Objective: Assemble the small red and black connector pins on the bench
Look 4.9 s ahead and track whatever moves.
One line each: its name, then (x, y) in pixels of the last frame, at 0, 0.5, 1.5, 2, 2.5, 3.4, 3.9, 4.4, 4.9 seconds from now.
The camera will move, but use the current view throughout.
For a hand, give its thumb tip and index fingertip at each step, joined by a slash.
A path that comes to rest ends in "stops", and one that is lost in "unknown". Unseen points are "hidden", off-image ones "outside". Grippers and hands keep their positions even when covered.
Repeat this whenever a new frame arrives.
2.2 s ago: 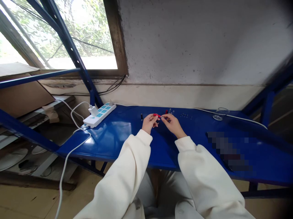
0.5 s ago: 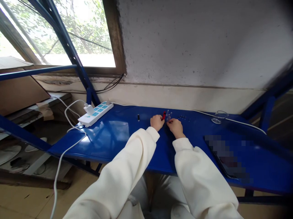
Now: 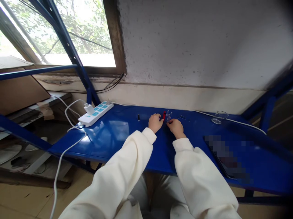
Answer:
black connector pin: (138, 117) (138, 117) (152, 116) (151, 116) stops
left hand: (164, 120)/(163, 117) (145, 117)/(133, 115) (155, 118)/(156, 116) (153, 116)/(154, 115) (153, 116)/(153, 115) (151, 116)/(152, 115) (151, 116)/(152, 115) (150, 116)/(150, 115) (147, 113)/(148, 116)
right hand: (167, 123)/(169, 123) (163, 124)/(165, 130) (159, 119)/(157, 123) (157, 121)/(158, 121) (157, 120)/(157, 123) (157, 121)/(156, 120) stops

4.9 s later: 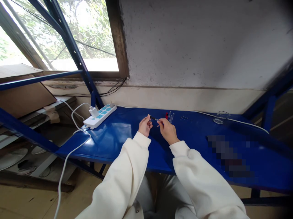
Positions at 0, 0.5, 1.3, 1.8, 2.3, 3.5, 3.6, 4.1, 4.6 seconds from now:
black connector pin: (152, 118) (153, 118) (159, 120) (166, 121) (165, 122) (162, 119) (161, 119) (162, 119) hidden
left hand: (150, 115)/(150, 117) (150, 114)/(150, 118) (162, 121)/(160, 121) (168, 122)/(166, 123) (166, 124)/(164, 121) (160, 120)/(160, 119) (160, 119)/(160, 119) (162, 121)/(163, 116) (165, 125)/(169, 123)
right hand: (159, 122)/(158, 121) (159, 123)/(158, 119) (169, 121)/(170, 121) (172, 127)/(173, 127) (171, 126)/(172, 127) (165, 125)/(166, 125) stops

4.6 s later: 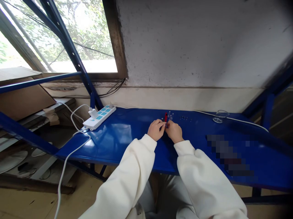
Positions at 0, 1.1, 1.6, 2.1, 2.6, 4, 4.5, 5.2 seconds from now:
black connector pin: hidden hidden (161, 120) (153, 118) (155, 119) (154, 119) (140, 118) (139, 119)
left hand: (165, 125)/(168, 122) (169, 129)/(164, 121) (164, 122)/(160, 118) (157, 120)/(153, 117) (157, 119)/(158, 116) (158, 122)/(157, 123) (140, 121)/(139, 121) (140, 123)/(137, 123)
right hand: (166, 126)/(167, 126) (173, 118)/(174, 119) (168, 121)/(169, 123) (160, 126)/(161, 128) (162, 127)/(163, 128) (161, 125)/(161, 124) (163, 124)/(162, 124) (172, 126)/(173, 125)

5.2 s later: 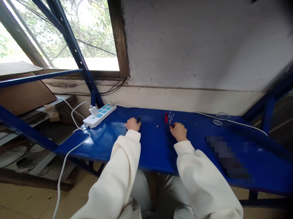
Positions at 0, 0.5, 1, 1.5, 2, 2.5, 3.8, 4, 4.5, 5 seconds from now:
left hand: (140, 122)/(137, 122) (160, 125)/(160, 123) (142, 123)/(145, 122) (139, 121)/(139, 120) (138, 122)/(137, 122) (139, 123)/(136, 123) (158, 121)/(158, 121) (158, 122)/(158, 121) (161, 124)/(163, 117) (162, 124)/(162, 123)
right hand: (171, 126)/(173, 126) (170, 124)/(172, 124) (170, 124)/(171, 124) (170, 124)/(171, 124) (170, 124)/(171, 124) (170, 124)/(171, 124) (165, 126)/(166, 127) (165, 126)/(165, 127) (167, 125)/(167, 126) (165, 125)/(165, 125)

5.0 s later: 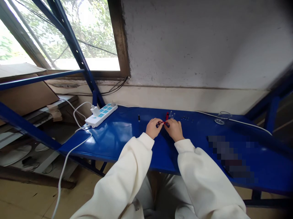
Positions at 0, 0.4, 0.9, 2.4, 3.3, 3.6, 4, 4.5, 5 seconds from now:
red connector pin: (164, 123) (162, 120) (144, 116) (142, 118) stops
red connector pin: (167, 116) (167, 116) (167, 116) (167, 116) (167, 116) (168, 115) (164, 117) (161, 119) (161, 118)
left hand: (163, 123)/(163, 122) (161, 118)/(160, 118) (144, 115)/(144, 114) (142, 116)/(142, 114) (165, 122)/(169, 115) (166, 118)/(166, 118) (161, 118)/(161, 119) (159, 120)/(158, 120) (158, 119)/(157, 119)
right hand: (166, 124)/(166, 124) (165, 124)/(165, 123) (165, 124)/(164, 124) (169, 125)/(168, 125) (173, 124)/(172, 123) (172, 123)/(173, 122) (171, 122)/(171, 121) (170, 120)/(171, 121) (165, 123)/(166, 124)

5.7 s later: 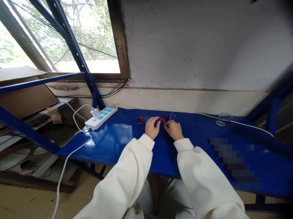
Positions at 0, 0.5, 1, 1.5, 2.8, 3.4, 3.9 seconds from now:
red connector pin: (162, 120) (164, 123) (162, 122) (152, 117) (145, 120) stops
left hand: (159, 122)/(160, 118) (162, 124)/(165, 120) (162, 122)/(162, 121) (150, 115)/(151, 115) (144, 117)/(145, 118) (154, 115)/(156, 114) (165, 123)/(169, 115)
right hand: (166, 125)/(166, 126) (165, 125)/(166, 125) (164, 125)/(164, 126) (163, 125)/(163, 123) (165, 125)/(164, 123) (171, 125)/(171, 124) (169, 125)/(171, 121)

